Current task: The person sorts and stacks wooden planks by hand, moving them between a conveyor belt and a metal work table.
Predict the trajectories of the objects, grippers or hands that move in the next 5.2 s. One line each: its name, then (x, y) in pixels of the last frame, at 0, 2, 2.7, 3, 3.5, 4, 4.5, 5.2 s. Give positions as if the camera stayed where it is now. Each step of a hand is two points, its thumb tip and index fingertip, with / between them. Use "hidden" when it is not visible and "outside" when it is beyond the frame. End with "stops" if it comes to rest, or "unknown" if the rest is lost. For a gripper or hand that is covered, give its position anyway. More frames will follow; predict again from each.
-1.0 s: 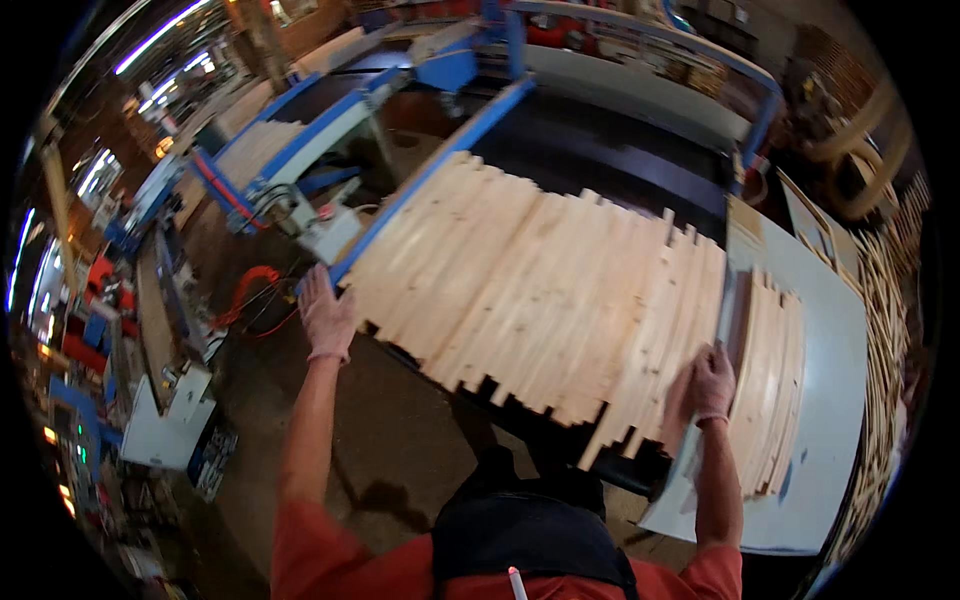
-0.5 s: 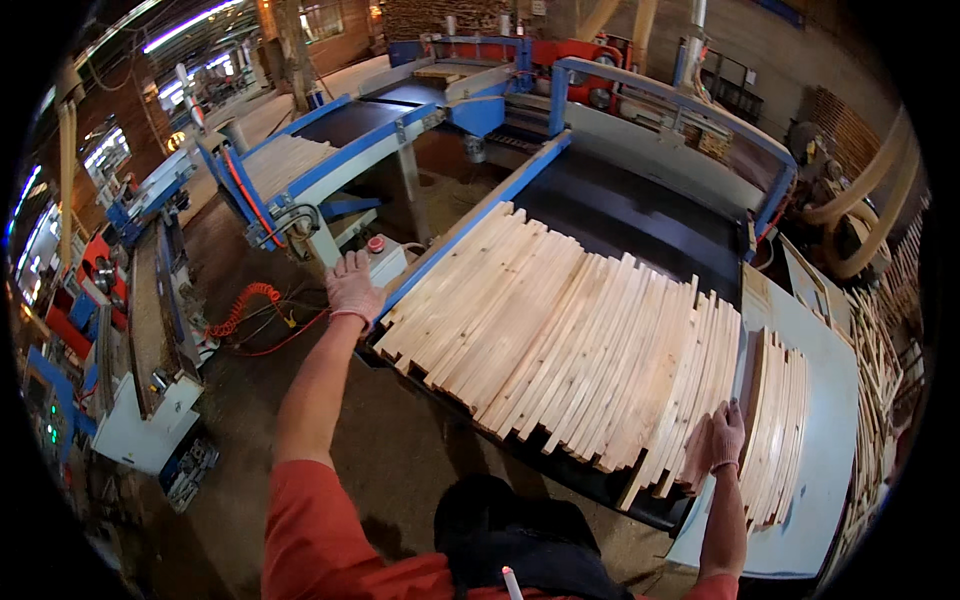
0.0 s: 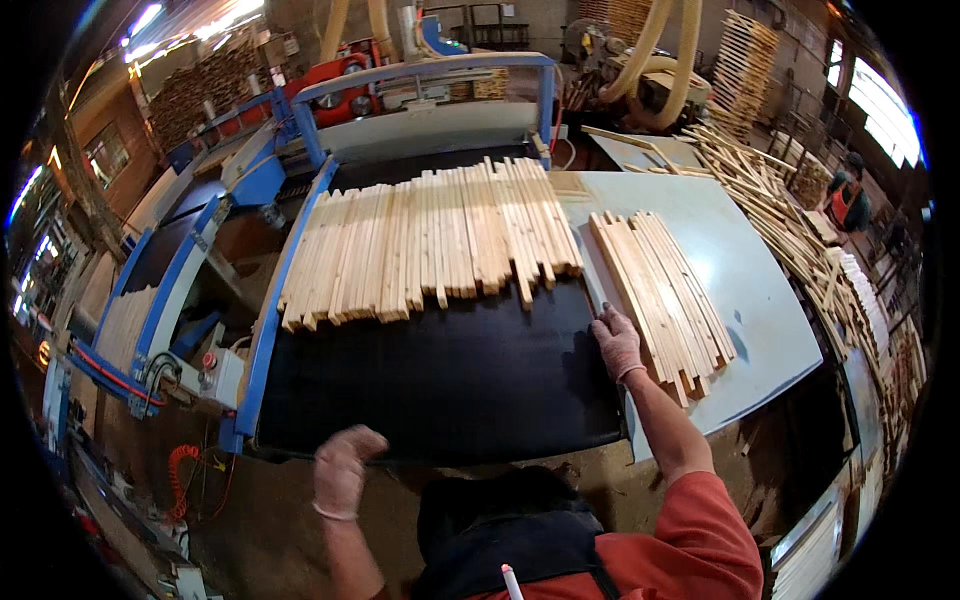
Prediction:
left hand: (350, 441)/(374, 437) (765, 515)/(800, 430) unknown
right hand: (595, 323)/(604, 309) (697, 315)/(682, 304) (600, 436)/(596, 410) (601, 426)/(599, 401) (600, 414)/(597, 390) (594, 401)/(590, 378) (594, 410)/(589, 386) (598, 421)/(595, 397)

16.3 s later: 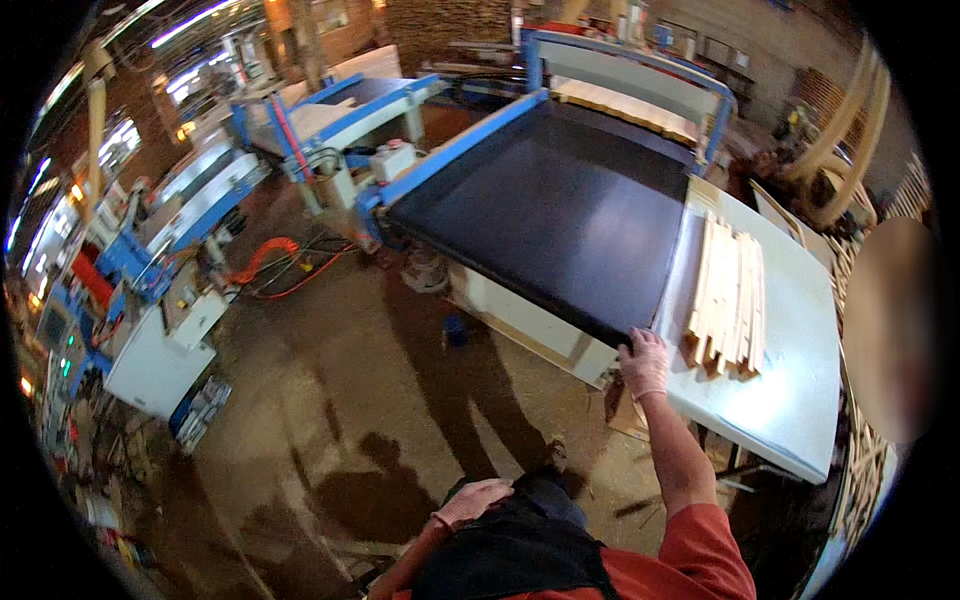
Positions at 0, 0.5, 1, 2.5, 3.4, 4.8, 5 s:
small bundle of wooden planks: (727, 295) (727, 295) (727, 295) (721, 293) (597, 206) (609, 197) (609, 197)
left hand: (501, 489)/(510, 486) (506, 493)/(515, 483) (504, 481)/(513, 471) (589, 274)/(665, 298) (589, 254)/(578, 233) (657, 366)/(660, 375) (682, 440)/(682, 446)
right hand: (623, 347)/(634, 329) (627, 346)/(636, 329) (630, 345)/(638, 327) (750, 319)/(756, 319) (640, 244)/(650, 259) (605, 464)/(607, 467) (613, 511)/(609, 513)

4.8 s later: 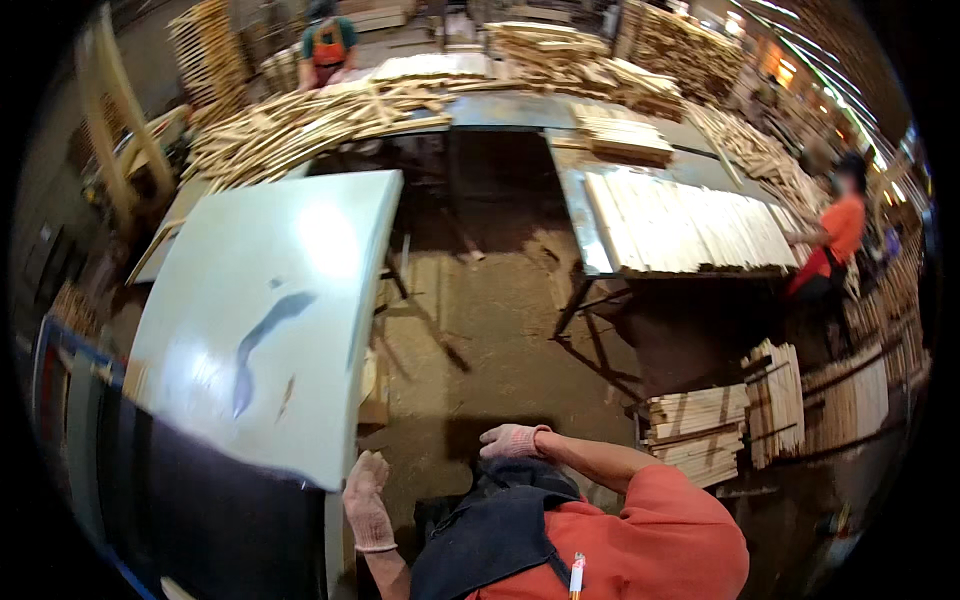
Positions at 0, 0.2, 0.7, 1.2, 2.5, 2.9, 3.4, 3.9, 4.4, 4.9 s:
wide batch of wooden planks: (638, 222) (638, 222) (638, 222) (638, 222) (620, 216) (617, 221) (608, 212) (524, 158) (338, 257) (252, 356)
left hand: (360, 475)/(365, 457) (434, 401)/(436, 390) (468, 316)/(469, 310) (520, 245)/(521, 255) (574, 235)/(566, 234) (572, 237)/(567, 238) (575, 232)/(569, 240) (514, 187)/(501, 196) (346, 312)/(351, 326) (261, 407)/(255, 442)
right hand: (483, 456)/(481, 446) (526, 415)/(525, 412) (567, 386)/(568, 384) (620, 318)/(628, 324) (655, 249)/(662, 251) (643, 256)/(646, 259) (641, 255)/(641, 255) (581, 176)/(576, 171) (394, 213)/(382, 211) (297, 294)/(288, 287)

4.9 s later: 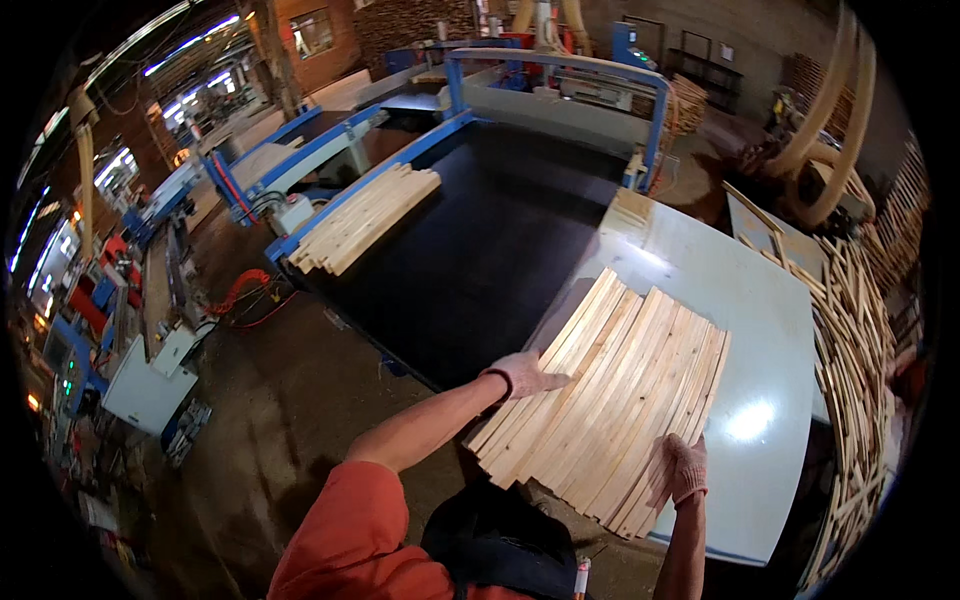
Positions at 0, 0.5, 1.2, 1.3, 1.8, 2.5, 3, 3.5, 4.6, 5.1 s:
wide batch of wooden planks: (607, 402) (472, 287) (432, 246) (441, 251) (537, 290) hidden hidden hidden hidden hidden
left hand: (567, 384)/(544, 356) (457, 290)/(431, 263) (390, 244)/(375, 226) (402, 238)/(388, 223) (646, 462)/(659, 460) (700, 597)/(697, 594) outside unknown
right hand: (673, 437)/(686, 422) (540, 331)/(560, 328) (440, 292)/(483, 296) (432, 323)/(458, 322) (590, 557)/(599, 534) outside outside unknown

